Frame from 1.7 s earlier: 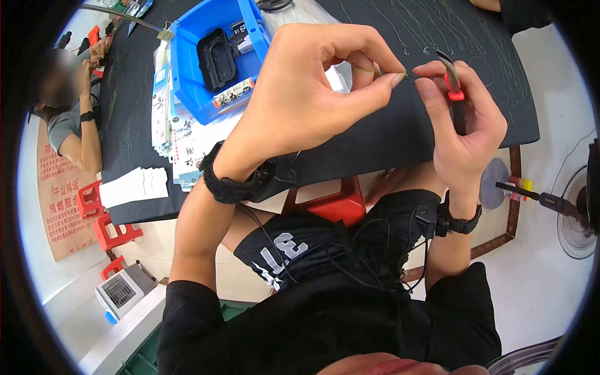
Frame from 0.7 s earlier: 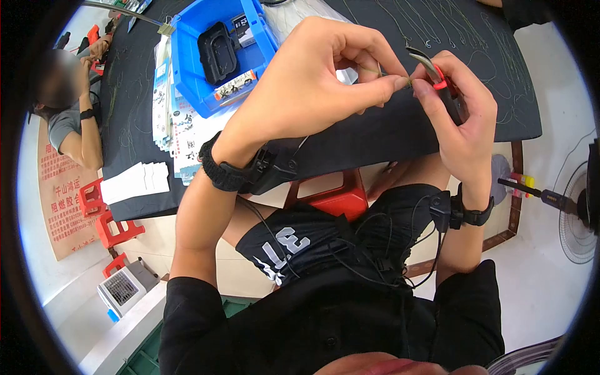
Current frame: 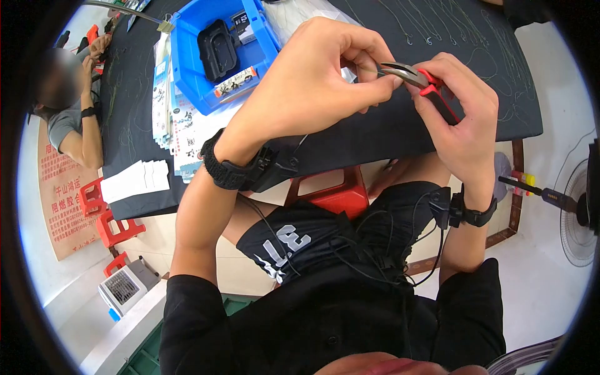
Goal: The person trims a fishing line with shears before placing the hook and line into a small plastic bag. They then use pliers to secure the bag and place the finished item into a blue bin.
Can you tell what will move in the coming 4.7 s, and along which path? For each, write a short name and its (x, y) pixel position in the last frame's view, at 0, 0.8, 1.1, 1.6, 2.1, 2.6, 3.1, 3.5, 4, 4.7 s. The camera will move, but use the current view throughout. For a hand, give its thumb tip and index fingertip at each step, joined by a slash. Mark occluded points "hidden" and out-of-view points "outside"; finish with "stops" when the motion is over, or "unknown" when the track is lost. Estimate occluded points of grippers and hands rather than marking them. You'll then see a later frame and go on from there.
red-handled pliers: (427, 84) (427, 83) (438, 86) (451, 81) (429, 91) (430, 94) (433, 97) (444, 91) (455, 93) (444, 89)
fishing hook with green line: (400, 81) (404, 89) (406, 100) (416, 74) (425, 71) (428, 71) (428, 72) (426, 64) (419, 57) (424, 65)
left hand: (389, 88)/(388, 80) (393, 95)/(392, 87) (397, 102)/(397, 97) (401, 77)/(403, 67) (410, 70)/(413, 68) (415, 69)/(415, 69) (412, 69)/(410, 68) (406, 61)/(413, 55) (396, 56)/(407, 54) (393, 65)/(404, 63)
right hand: (418, 95)/(419, 75) (415, 93)/(416, 81) (418, 92)/(414, 85) (427, 82)/(424, 81) (402, 84)/(395, 49) (400, 84)/(398, 53) (400, 90)/(398, 59) (418, 85)/(399, 79) (435, 80)/(424, 73) (418, 85)/(424, 82)

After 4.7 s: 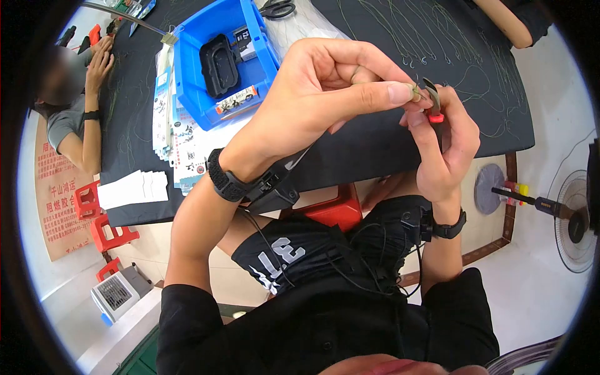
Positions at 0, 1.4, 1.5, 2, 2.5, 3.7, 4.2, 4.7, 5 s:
red-handled pliers: (435, 112) (423, 120) (419, 118) (435, 112) (398, 101) (406, 92) (402, 85) (398, 80) (367, 59)
fishing hook with green line: (416, 91) (413, 91) (410, 87) (398, 70) (400, 66) (397, 75) (393, 72) (390, 69) (349, 51)
left hand: (387, 92)/(397, 89) (393, 94)/(402, 94) (393, 89)/(400, 87) (384, 74)/(391, 72) (384, 73)/(386, 68) (387, 83)/(386, 81) (385, 79)/(384, 77) (386, 72)/(385, 75) (346, 56)/(343, 61)
right hand: (410, 109)/(416, 105) (400, 113)/(400, 111) (396, 110)/(394, 111) (411, 107)/(411, 115) (381, 104)/(374, 89) (389, 89)/(372, 87) (390, 79)/(371, 89) (383, 75)/(370, 91) (349, 60)/(342, 86)

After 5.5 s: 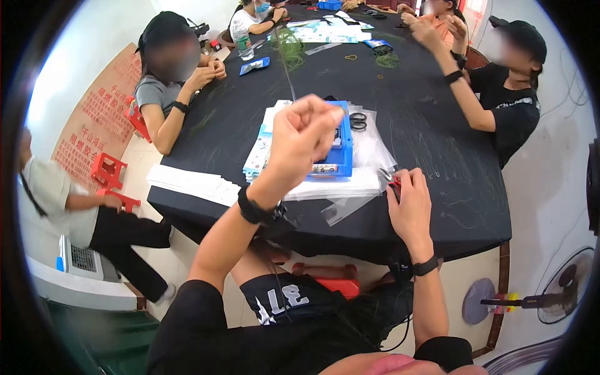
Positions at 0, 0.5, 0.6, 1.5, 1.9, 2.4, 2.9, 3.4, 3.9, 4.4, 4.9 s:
red-handled pliers: (394, 183) (390, 186) (389, 187) (369, 177) stops
black shears: (356, 122) (356, 122) (356, 122) (356, 122) (356, 122) (356, 122) (356, 122) (356, 122) (356, 122) (355, 119) (369, 87)
fishing hook with green line: (341, 111) (323, 77) (317, 74) (305, 82) (290, 59) outside (304, 7) hidden hidden hidden hidden
left hand: (338, 115)/(340, 119) (315, 80)/(321, 80) (310, 79)/(315, 78) (295, 88)/(303, 82) (283, 63)/(289, 61) outside (295, 10)/(300, 9) (308, 19)/(307, 20) (314, 26)/(311, 31) (323, 28)/(319, 30) (335, 34)/(328, 36)
right hand: (393, 186)/(400, 181) (387, 191)/(396, 180) (386, 192)/(396, 181) (363, 180)/(369, 170) (379, 106)/(379, 101) (320, 6)/(317, 9) (315, 11)/(313, 4) (318, 30)/(325, 21) (365, 124)/(361, 119) (359, 121)/(356, 111) (374, 93)/(376, 82)

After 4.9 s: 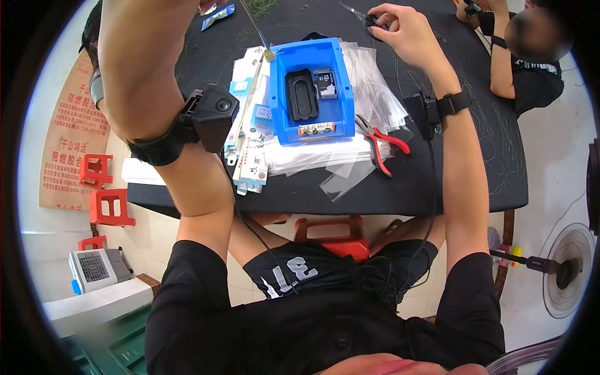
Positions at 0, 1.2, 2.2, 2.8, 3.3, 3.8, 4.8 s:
black shears: (367, 19) hidden hidden hidden hidden hidden outside

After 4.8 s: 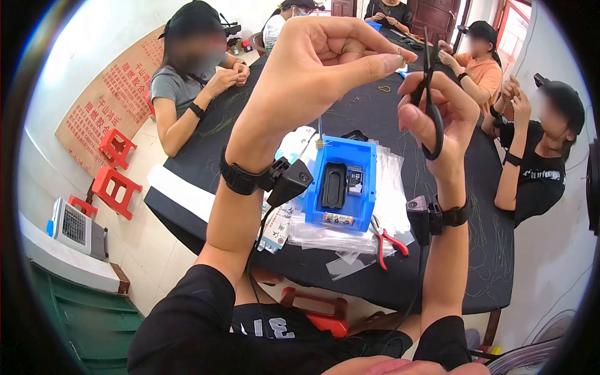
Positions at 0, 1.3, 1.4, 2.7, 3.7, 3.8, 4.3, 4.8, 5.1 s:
black shears: (428, 89) (408, 97) (407, 96) (441, 93) (453, 90) (453, 92) (459, 91) (460, 89) (440, 89)
fishing hook with green line: (403, 58) (399, 65) (398, 64) (398, 74) (398, 95) (400, 96) (406, 89) (404, 77) (399, 46)
left hand: (386, 65)/(390, 56) (376, 68)/(384, 65) (376, 67)/(384, 65) (375, 73)/(379, 67) (388, 96)/(385, 85) (390, 97)/(386, 87) (389, 92)/(390, 81) (388, 76)/(388, 64) (387, 55)/(391, 51)
right hand: (396, 108)/(402, 84) (376, 130)/(386, 93) (375, 128)/(386, 92) (398, 89)/(413, 72) (405, 92)/(427, 62) (404, 93)/(425, 64) (411, 93)/(430, 63) (413, 89)/(434, 60) (402, 93)/(414, 76)

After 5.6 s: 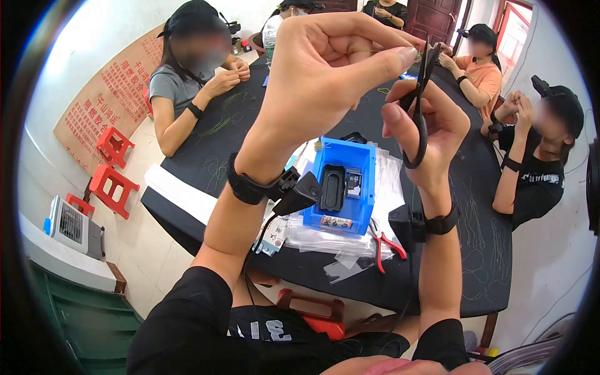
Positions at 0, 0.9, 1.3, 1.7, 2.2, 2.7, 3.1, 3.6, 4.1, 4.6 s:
black shears: (420, 96) (420, 93) (421, 92) (419, 92) (418, 91) (417, 90) (418, 90) (417, 92) (437, 84) (424, 94)
right hand: (378, 107)/(388, 95) (390, 98)/(408, 84) (401, 94)/(417, 79) (400, 96)/(415, 80) (400, 94)/(415, 79) (403, 93)/(414, 76) (402, 93)/(415, 76) (391, 95)/(416, 82) (403, 84)/(427, 73) (394, 95)/(420, 80)

